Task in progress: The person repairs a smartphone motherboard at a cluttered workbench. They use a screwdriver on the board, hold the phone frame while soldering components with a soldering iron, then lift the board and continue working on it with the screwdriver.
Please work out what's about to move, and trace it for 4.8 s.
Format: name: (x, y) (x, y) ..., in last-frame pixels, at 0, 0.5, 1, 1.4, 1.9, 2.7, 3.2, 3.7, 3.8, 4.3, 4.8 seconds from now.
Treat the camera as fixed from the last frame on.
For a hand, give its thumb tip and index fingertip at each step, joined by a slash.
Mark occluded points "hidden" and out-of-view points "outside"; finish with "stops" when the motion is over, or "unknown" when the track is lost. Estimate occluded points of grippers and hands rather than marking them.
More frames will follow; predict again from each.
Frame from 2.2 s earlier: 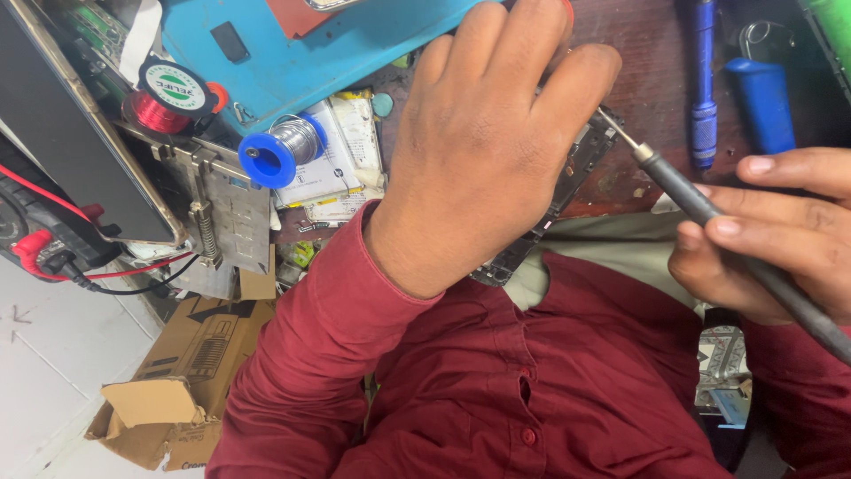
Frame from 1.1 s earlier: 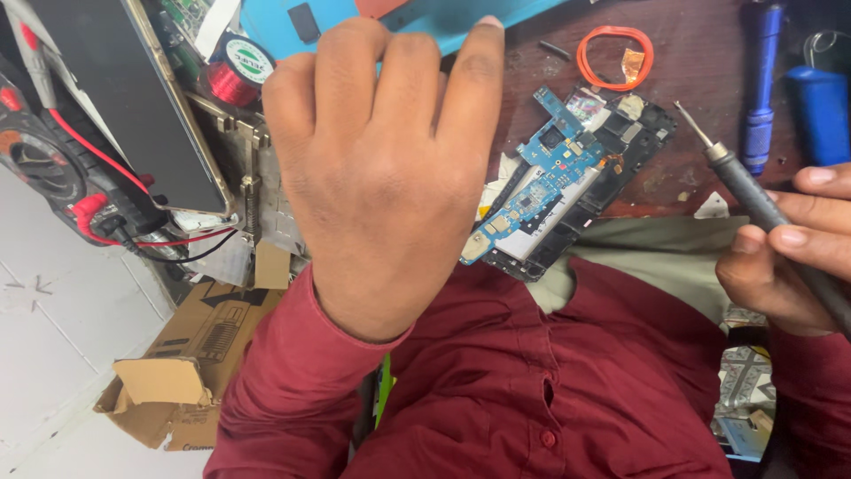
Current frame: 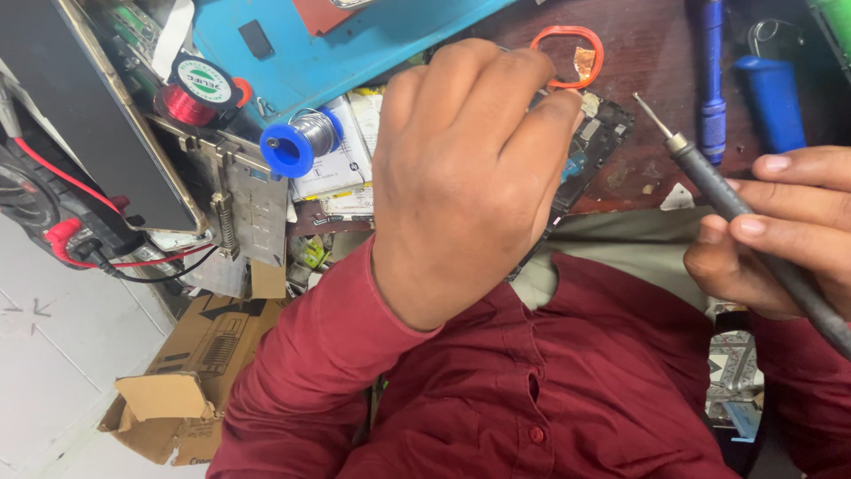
left hand: (548, 129)/(558, 104) (580, 127)/(588, 108) (581, 125)/(589, 108) (576, 124)/(581, 104) (564, 135)/(560, 96) (565, 125)/(575, 108) (564, 126)/(573, 108) (567, 126)/(575, 106) stops
right hand: (710, 215)/(749, 213) (710, 215)/(758, 218) (710, 214)/(753, 218) (707, 215)/(756, 218) (710, 214)/(757, 218) (705, 213)/(751, 218) (711, 206)/(762, 206) (690, 219)/(749, 204) stops

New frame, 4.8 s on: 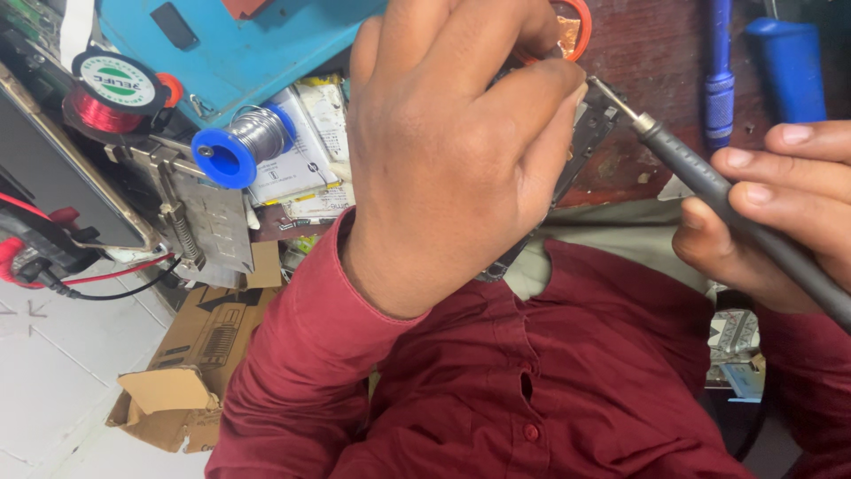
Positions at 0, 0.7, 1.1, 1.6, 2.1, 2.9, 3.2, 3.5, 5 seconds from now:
left hand: (543, 115)/(557, 93) (540, 121)/(555, 97) (547, 116)/(564, 92) (537, 119)/(554, 87) (540, 110)/(557, 76) (545, 104)/(567, 72) (546, 97)/(567, 75) (523, 117)/(549, 87) (546, 104)/(581, 68)

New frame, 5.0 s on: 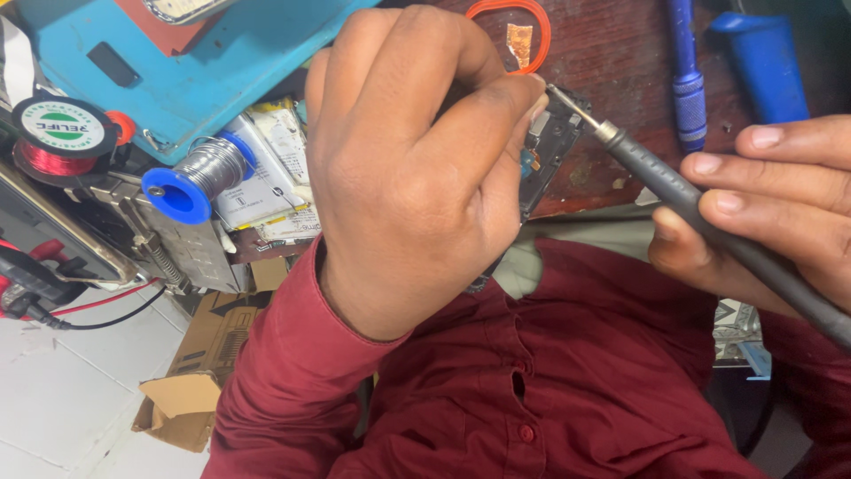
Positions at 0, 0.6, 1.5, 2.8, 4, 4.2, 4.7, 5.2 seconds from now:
soldering iron with black handle: (686, 200) (688, 202) (701, 197) (704, 198) (702, 201) (702, 202) (711, 201) (753, 204)
left hand: (496, 137)/(522, 106) (500, 135)/(521, 103) (495, 127)/(522, 104) (507, 120)/(525, 106) (510, 118)/(522, 100) (510, 125)/(517, 103) (455, 181)/(450, 122) (424, 134)/(451, 73)
right hand: (660, 209)/(728, 201) (663, 214)/(728, 202) (676, 210)/(736, 196) (668, 204)/(737, 197) (672, 208)/(737, 197) (670, 208)/(740, 197) (684, 206)/(748, 197) (719, 209)/(771, 217)

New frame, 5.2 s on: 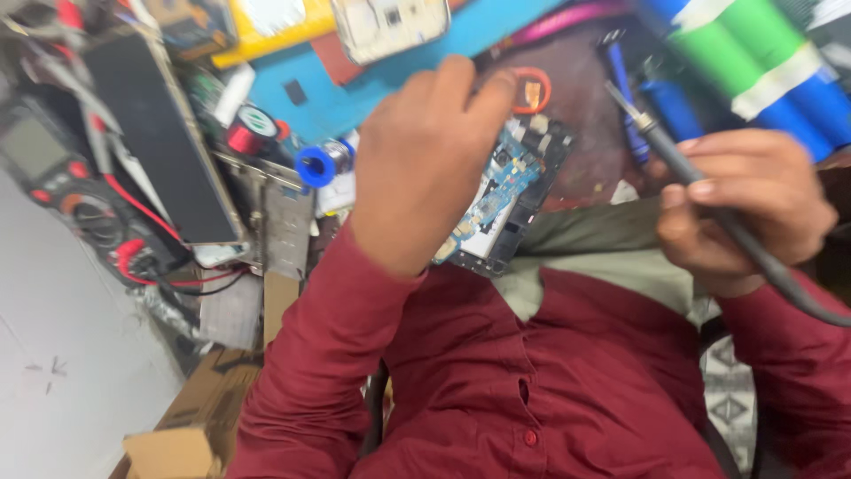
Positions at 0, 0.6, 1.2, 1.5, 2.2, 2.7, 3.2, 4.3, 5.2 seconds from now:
soldering iron with black handle: (691, 180) outside hidden hidden hidden hidden hidden hidden hidden
blue phone motherboard: (500, 186) (500, 186) (500, 186) (488, 178) (503, 177) (502, 177) (507, 176) (546, 166) (537, 164)
orange rubber ring: (524, 90) (414, 123) stops
left hand: (479, 117)/(499, 79) (402, 171)/(402, 161) (368, 271)/(378, 257) (356, 263)/(367, 249) (446, 293)/(433, 279) (495, 248)/(488, 220) (500, 233)/(491, 216) (554, 218)/(547, 183) (540, 215)/(530, 171)
right hand: (673, 191)/(701, 181) (828, 79)/(815, 36) unknown

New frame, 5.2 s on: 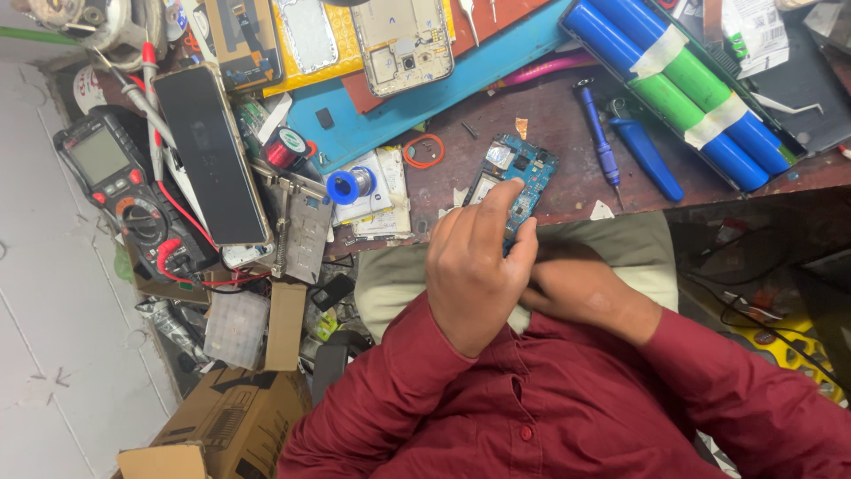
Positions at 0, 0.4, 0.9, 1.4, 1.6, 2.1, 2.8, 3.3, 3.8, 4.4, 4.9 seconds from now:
blue phone motherboard: (529, 186) (528, 183) (523, 182) (523, 182) (523, 184) (525, 185) (527, 185) (523, 172) (522, 200) (522, 203) (522, 211)
black phone frame: (487, 193) (487, 193) (487, 193) (487, 193) (487, 193) (487, 193) (487, 193) (487, 193) (502, 215) (504, 216) (493, 219)
left hand: (526, 222)/(515, 181) (526, 223)/(513, 195) (521, 228)/(512, 196) (523, 227)/(512, 195) (522, 228)/(510, 197) (521, 230)/(510, 199) (525, 226)/(509, 193) (531, 231)/(526, 187) (511, 167)/(513, 122) (508, 171)/(513, 124) (427, 275)/(416, 268)
right hand: (517, 292)/(524, 275) (578, 179)/(568, 132) (549, 143)/(528, 65) (548, 142)/(524, 73) (543, 136)/(518, 67) (526, 124)/(509, 68) (589, 167)/(601, 149) (542, 198)/(538, 168) (545, 197)/(538, 168) (538, 195)/(533, 168) (541, 250)/(537, 230)

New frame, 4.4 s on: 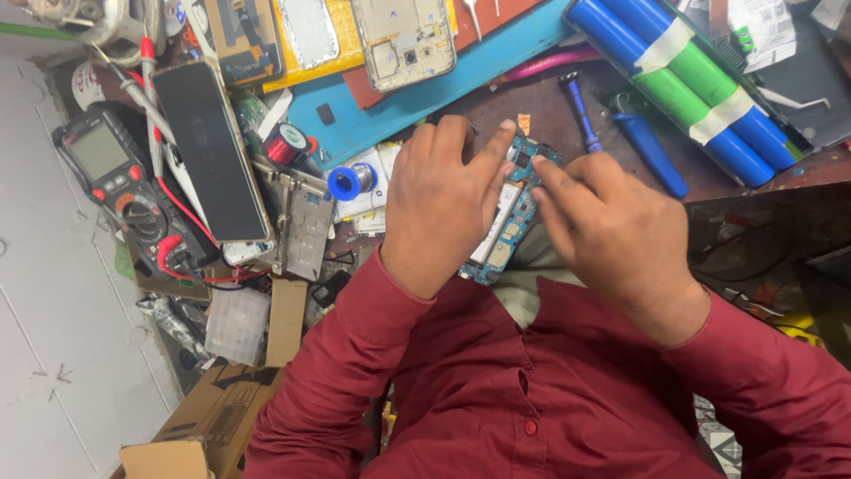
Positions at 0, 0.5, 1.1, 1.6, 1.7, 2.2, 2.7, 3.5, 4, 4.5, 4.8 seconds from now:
blue phone motherboard: (523, 200) (522, 207) (542, 196) (535, 205) (537, 204) (538, 205) (544, 215) (502, 352) (504, 363) (500, 335) (501, 319)
black phone frame: (504, 213) (494, 215) (512, 203) (505, 207) (507, 206) (511, 205) (517, 229) (486, 345) (490, 355) (477, 356) (480, 341)
left hand: (509, 167)/(514, 120) (428, 271)/(416, 264) (455, 267)/(466, 276) (455, 273)/(459, 278) (451, 268)/(457, 275) (445, 264)/(461, 272) (496, 307)/(502, 311) (433, 376)/(441, 346) (426, 381)/(434, 357) (424, 326)/(442, 309) (429, 316)/(447, 286)
right hand: (538, 191)/(534, 164) (541, 246)/(537, 226) (522, 259)/(519, 277) (523, 268)/(509, 282) (521, 268)/(508, 280) (521, 269)/(510, 273) (531, 255)/(515, 261) (507, 389)/(501, 377) (516, 393)/(518, 386) (510, 378)/(501, 370) (503, 364)/(497, 357)

